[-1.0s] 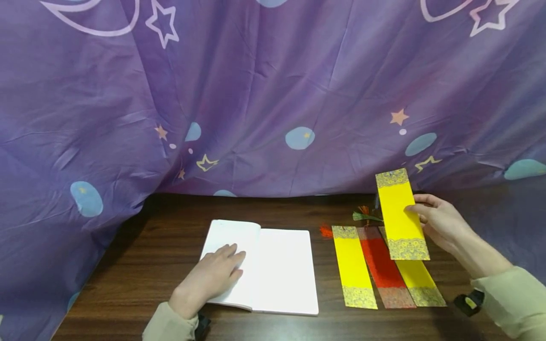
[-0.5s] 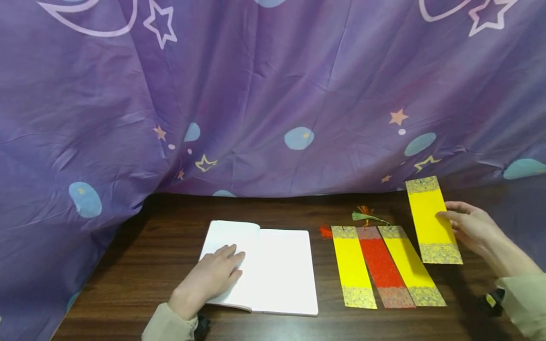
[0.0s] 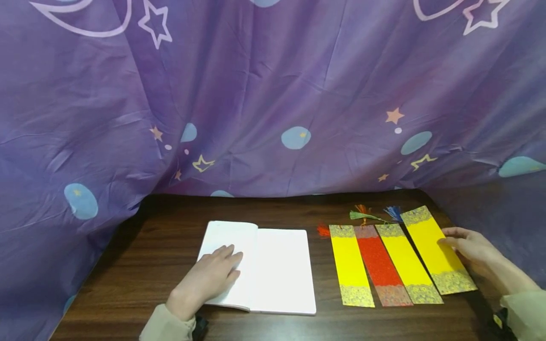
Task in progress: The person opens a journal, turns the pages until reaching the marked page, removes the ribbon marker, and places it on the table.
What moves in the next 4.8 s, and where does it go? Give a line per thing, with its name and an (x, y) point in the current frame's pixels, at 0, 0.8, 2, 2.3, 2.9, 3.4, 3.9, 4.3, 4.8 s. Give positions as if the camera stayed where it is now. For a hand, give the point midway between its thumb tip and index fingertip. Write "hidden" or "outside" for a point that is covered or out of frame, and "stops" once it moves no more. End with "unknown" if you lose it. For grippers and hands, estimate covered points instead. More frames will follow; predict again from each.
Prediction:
yellow bookmark with blue tassel: (436, 247) (437, 258) stops
gray-covered journal: (257, 268) (257, 268) (257, 266) (258, 266) (259, 265) (267, 265) (277, 266) (281, 265) (282, 267)
right hand: (443, 233) (445, 245) (417, 233) (389, 230) (338, 235) (312, 240) (291, 220) (292, 219) (308, 230)

